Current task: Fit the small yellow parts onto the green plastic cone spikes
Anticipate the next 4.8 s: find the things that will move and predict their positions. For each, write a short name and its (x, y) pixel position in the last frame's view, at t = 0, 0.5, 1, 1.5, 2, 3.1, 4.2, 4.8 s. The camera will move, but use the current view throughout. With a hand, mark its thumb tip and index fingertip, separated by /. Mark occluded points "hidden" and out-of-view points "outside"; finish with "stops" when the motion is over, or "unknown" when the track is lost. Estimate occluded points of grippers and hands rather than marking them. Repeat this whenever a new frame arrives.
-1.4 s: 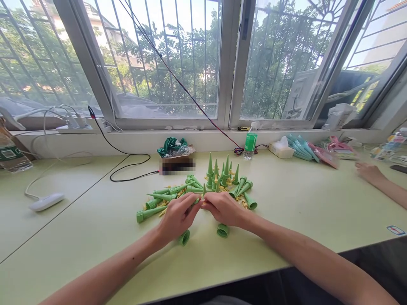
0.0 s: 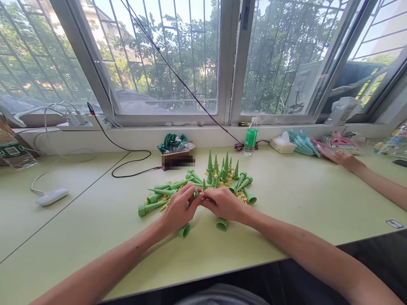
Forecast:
green plastic cone spike: (193, 196) (183, 173) (199, 168) (200, 171) (202, 173) stops
green plastic cone spike: (210, 163) (210, 163) (210, 163) (210, 163) (216, 161) (213, 171) stops
small yellow plastic part: (196, 188) (186, 178) hidden hidden hidden hidden hidden hidden
left hand: (199, 195)/(201, 196) (185, 170)/(183, 173) (203, 165)/(202, 168) (204, 170)/(203, 172) (200, 162)/(196, 168) (211, 165)/(213, 162) (197, 172)/(197, 172) (184, 155)/(187, 154)
right hand: (200, 201)/(208, 205) (198, 200)/(209, 207) (197, 206)/(209, 214) (196, 208)/(209, 215) (196, 208)/(209, 216) (196, 208)/(210, 215) (196, 209)/(210, 216) (201, 198)/(211, 207)

